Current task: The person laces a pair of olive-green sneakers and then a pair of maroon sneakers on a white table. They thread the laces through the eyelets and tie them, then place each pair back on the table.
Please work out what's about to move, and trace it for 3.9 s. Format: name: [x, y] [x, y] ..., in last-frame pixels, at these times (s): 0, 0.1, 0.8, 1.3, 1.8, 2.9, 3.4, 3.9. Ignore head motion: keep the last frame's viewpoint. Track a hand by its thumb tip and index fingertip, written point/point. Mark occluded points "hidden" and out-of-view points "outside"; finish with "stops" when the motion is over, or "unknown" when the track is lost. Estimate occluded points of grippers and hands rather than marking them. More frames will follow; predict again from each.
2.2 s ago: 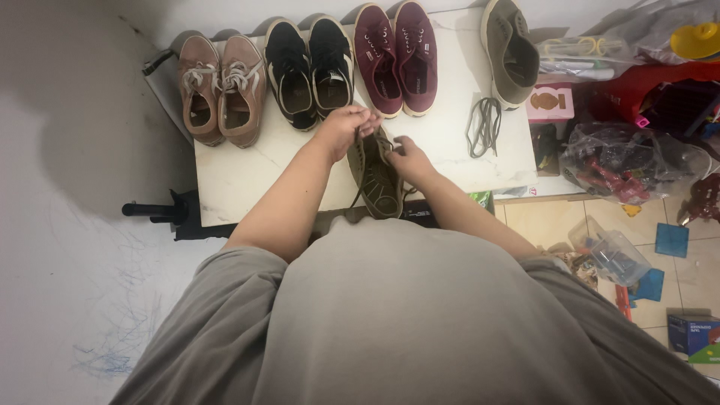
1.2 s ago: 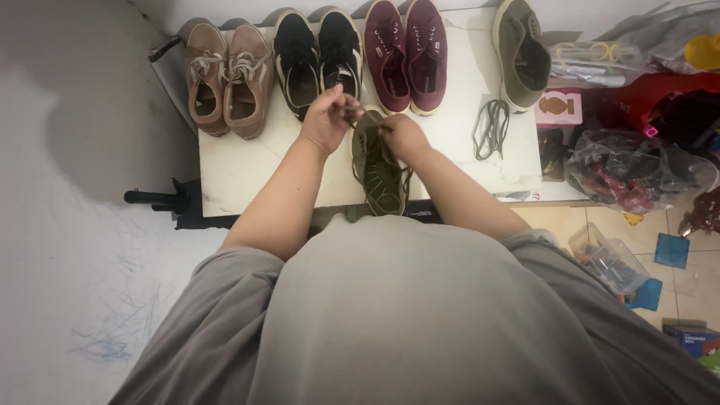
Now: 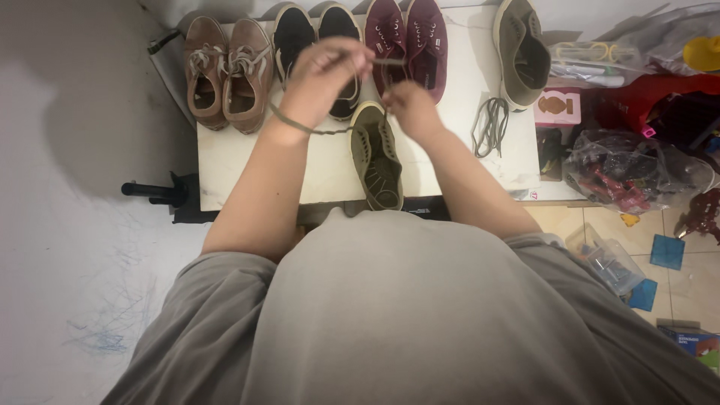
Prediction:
olive-green sneaker: [377, 156] [377, 156] [377, 156] [379, 157] [378, 156] [484, 130] [533, 42] [517, 31]
olive-green shoelace: [332, 130] [321, 139] [336, 179] [336, 179] [324, 140] [362, 140] [362, 140] hidden
left hand: [362, 60]/[368, 47] [369, 90]/[371, 57] [357, 157]/[363, 153] [365, 144]/[358, 130] [313, 80]/[320, 84] [459, 132]/[447, 119] [506, 74]/[492, 47] [493, 58]/[492, 40]
right hand: [391, 101]/[386, 99] [400, 75]/[396, 76] [398, 112]/[391, 100] [378, 168]/[383, 128] [394, 163]/[399, 131] [499, 166]/[496, 149] [542, 80]/[546, 62] [531, 50]/[529, 45]

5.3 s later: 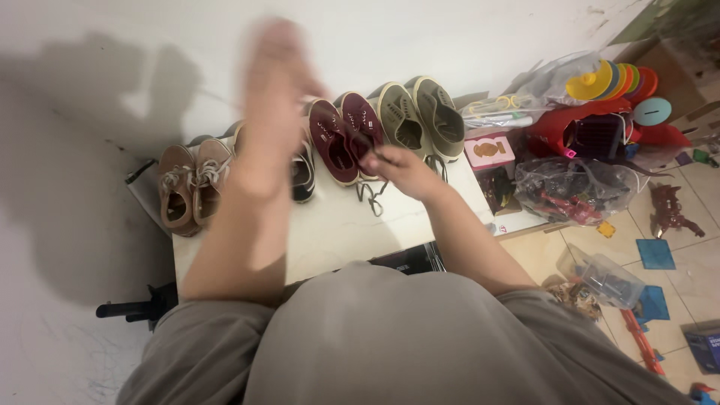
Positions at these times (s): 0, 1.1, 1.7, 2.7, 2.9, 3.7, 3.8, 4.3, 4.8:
olive-green shoelace: [369, 186] [362, 153] [378, 131] [384, 154] [353, 141] [392, 184] [390, 188] [400, 195] [419, 185]
left hand: [288, 52]/[297, 30] [369, 137]/[380, 131] [357, 139]/[354, 157] [384, 112]/[395, 116] [309, 84]/[321, 81] [410, 166]/[409, 159] [405, 160]/[409, 154] [410, 165]/[413, 158] [424, 177]/[418, 173]
right hand: [372, 166]/[365, 168] [397, 101]/[388, 88] unknown

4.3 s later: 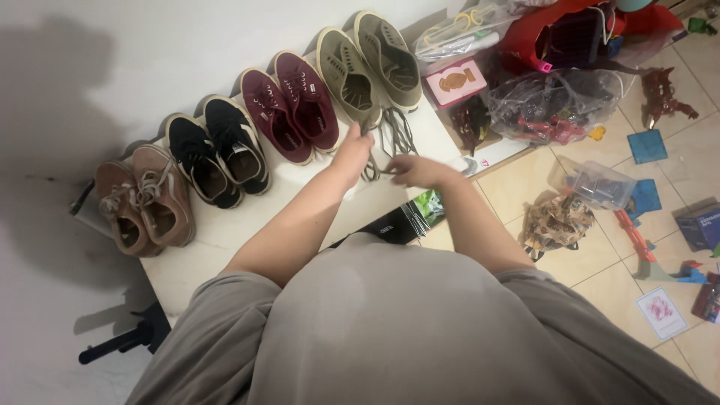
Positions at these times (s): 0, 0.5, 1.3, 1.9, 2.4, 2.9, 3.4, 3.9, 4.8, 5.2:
olive-green shoelace: [372, 166] [393, 143] [394, 145] [375, 156] stops
maroon sneaker: [306, 101] [306, 101] [306, 101] [306, 101] [313, 102] [291, 148] [295, 186] [296, 210] [306, 214] [307, 216]
maroon shoelace: [302, 88] [302, 88] [302, 88] [302, 88] [314, 87] [288, 135] [294, 175] [292, 201] [296, 155] [299, 197]
left hand: [371, 136]/[373, 126] [393, 141]/[387, 136] [382, 154]/[381, 144] [340, 169]/[338, 160] [304, 197]/[300, 192] [295, 171]/[275, 156] [289, 210]/[278, 191] [296, 231]/[286, 208] [300, 216]/[297, 205] [301, 215]/[298, 211]
right hand: [391, 181]/[385, 172] [393, 141]/[390, 136] [398, 148]/[396, 147] [350, 150]/[340, 129] [328, 147]/[335, 133] [327, 211]/[334, 203] [331, 220]/[322, 203] [309, 217]/[305, 208] [295, 121]/[298, 128] [311, 195]/[311, 174]

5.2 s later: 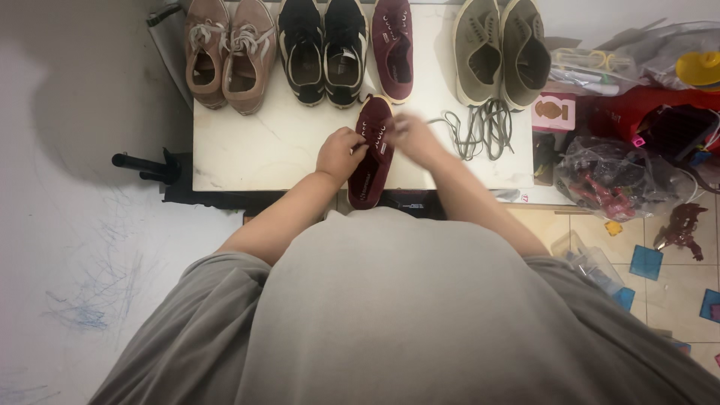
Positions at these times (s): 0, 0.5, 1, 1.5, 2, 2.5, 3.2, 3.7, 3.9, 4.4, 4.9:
maroon shoelace: [372, 129] [373, 138] [372, 139] [377, 141] [369, 138] [380, 149] [398, 157] [378, 134] [367, 124] [388, 145] [384, 146]
left hand: [364, 148]/[363, 142] [367, 147]/[367, 147] [355, 164]/[368, 154] [357, 159]/[358, 142] [355, 157]/[357, 144] [358, 157]/[358, 149] [370, 149]/[363, 145] [366, 131]/[381, 113] [327, 90]/[336, 85] [369, 148]/[375, 143] [374, 153]/[369, 157]
right hand: [387, 135]/[396, 115] [368, 158]/[372, 154] [386, 156]/[380, 148] [434, 124]/[431, 122] [382, 161]/[383, 152] [394, 163]/[397, 158] [420, 146]/[424, 136] [372, 140]/[374, 140] [394, 121]/[391, 136] [416, 150]/[412, 145] [384, 176]/[391, 143]

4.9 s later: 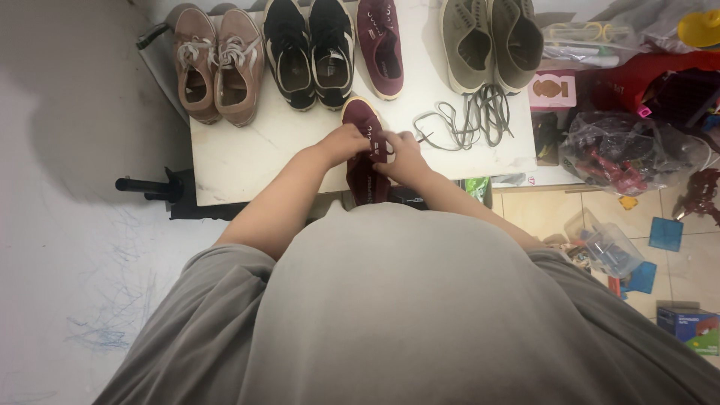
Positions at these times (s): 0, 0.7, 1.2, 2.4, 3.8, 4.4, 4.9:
maroon shoelace: [375, 141] [370, 139] [364, 129] [361, 127] [366, 141] [356, 140] [344, 132]
left hand: [365, 148]/[361, 152] [367, 136]/[367, 138] [361, 114]/[366, 119] [343, 143]/[340, 123] [366, 148]/[363, 149] [357, 137]/[358, 136] [331, 119]/[340, 134]
right hand: [377, 170]/[380, 137] [370, 171]/[373, 163] [376, 152]/[364, 146] [381, 146]/[381, 133] [379, 151]/[381, 135] [384, 151]/[384, 134] [386, 149]/[384, 131]

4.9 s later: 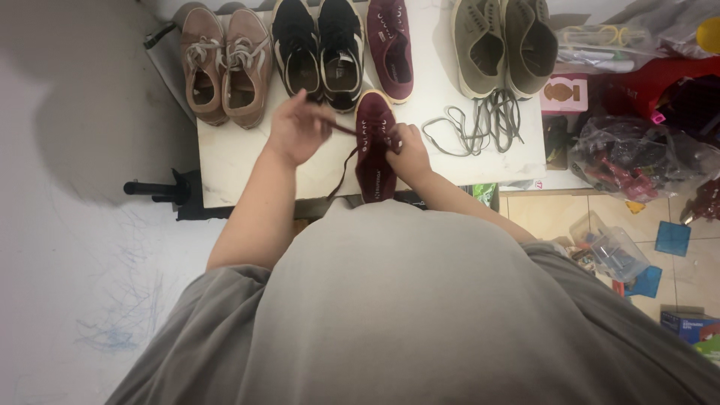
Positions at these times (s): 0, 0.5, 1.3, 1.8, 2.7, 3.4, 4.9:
maroon shoelace: [351, 135] [349, 136] [374, 134] [381, 124] [373, 130] stops
left hand: [338, 122]/[347, 136] [301, 129]/[308, 128] [363, 148]/[361, 139] [358, 148]/[356, 140] [365, 143]/[363, 119] [365, 140]/[373, 133] [376, 149]/[366, 140]
right hand: [393, 152]/[391, 133] [392, 145]/[394, 134] [381, 135]/[391, 136] [389, 118]/[406, 123] [390, 139]/[398, 113] [393, 149]/[394, 137] [383, 137]/[379, 131]

